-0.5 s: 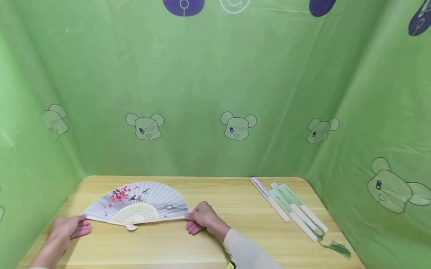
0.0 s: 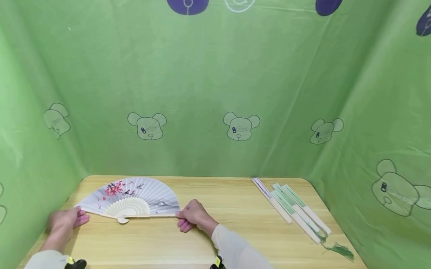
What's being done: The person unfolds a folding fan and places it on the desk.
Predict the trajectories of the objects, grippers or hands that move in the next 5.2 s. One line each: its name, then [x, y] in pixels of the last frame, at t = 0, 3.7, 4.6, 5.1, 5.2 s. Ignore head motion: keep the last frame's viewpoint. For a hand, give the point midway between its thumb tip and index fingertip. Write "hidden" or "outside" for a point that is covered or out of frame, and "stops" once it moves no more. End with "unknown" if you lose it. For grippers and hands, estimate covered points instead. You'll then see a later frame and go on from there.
left hand: [95, 209] [92, 203] [95, 203] [103, 197] [103, 195]
right hand: [188, 215] [179, 219] [185, 221] [196, 223] [199, 223]

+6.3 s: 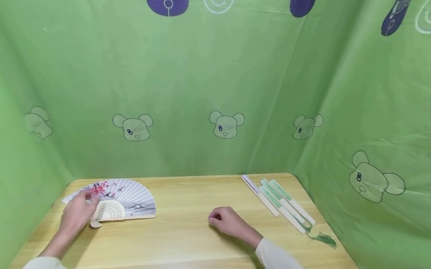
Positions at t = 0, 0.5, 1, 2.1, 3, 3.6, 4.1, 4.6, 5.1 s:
left hand: [108, 191] [118, 191] [126, 192] [140, 194] [153, 195] [166, 193] [176, 195] [184, 195] [189, 194]
right hand: [219, 218] [233, 217] [243, 211] [268, 206] [279, 208] stops

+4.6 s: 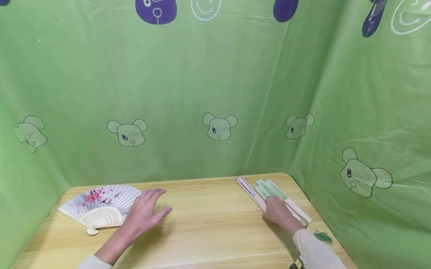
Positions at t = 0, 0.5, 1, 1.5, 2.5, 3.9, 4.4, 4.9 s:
white folding fan with red blossoms: [257, 198] [256, 198] [255, 198] [255, 201] [249, 204] [237, 205] [233, 205] [226, 206]
left hand: [179, 198] [184, 197] [191, 196] [197, 199] [210, 195] [220, 191] [223, 189] [219, 187]
right hand: [277, 212] [278, 210] [279, 210] [277, 209] [273, 214] [262, 218] [259, 218] [252, 221]

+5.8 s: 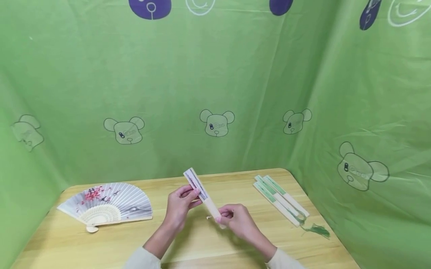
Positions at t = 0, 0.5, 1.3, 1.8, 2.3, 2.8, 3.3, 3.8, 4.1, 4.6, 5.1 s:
white folding fan with red blossoms: [205, 200] [194, 203] [190, 208] [189, 210] [187, 213] [189, 216] [190, 216] [190, 217] [190, 217] [191, 217] [192, 213]
left hand: [209, 187] [198, 192] [195, 197] [194, 199] [192, 203] stops
right hand: [227, 217] [214, 221] [202, 222] [200, 226] [202, 229] [205, 229] [206, 231] [206, 231] [206, 231] [207, 230] [208, 228]

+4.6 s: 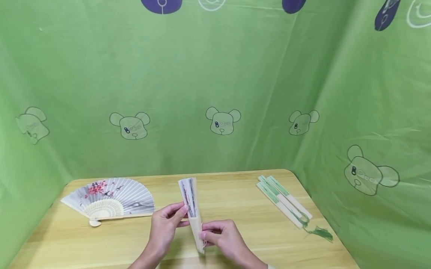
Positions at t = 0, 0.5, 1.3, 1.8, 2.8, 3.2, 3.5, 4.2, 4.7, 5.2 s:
white folding fan with red blossoms: [194, 215] [195, 212] [197, 206] [197, 206] [198, 202] [198, 201] [199, 200] [201, 198] [202, 196] [203, 192]
left hand: [199, 204] [197, 203] [193, 202] [194, 204] [190, 206] [189, 206] [188, 206] [187, 205] stops
right hand: [210, 229] [211, 227] [215, 225] [216, 223] [218, 220] [219, 222] [220, 221] [223, 220] [225, 217] [227, 215]

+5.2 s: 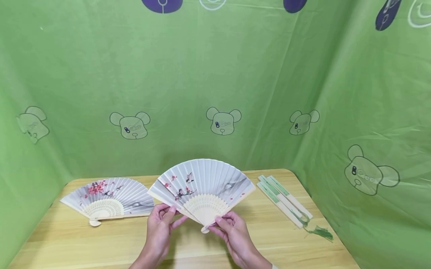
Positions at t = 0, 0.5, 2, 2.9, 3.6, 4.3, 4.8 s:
right hand: [227, 214] [227, 214] [231, 210] [233, 208] [235, 208] [246, 203] [249, 202]

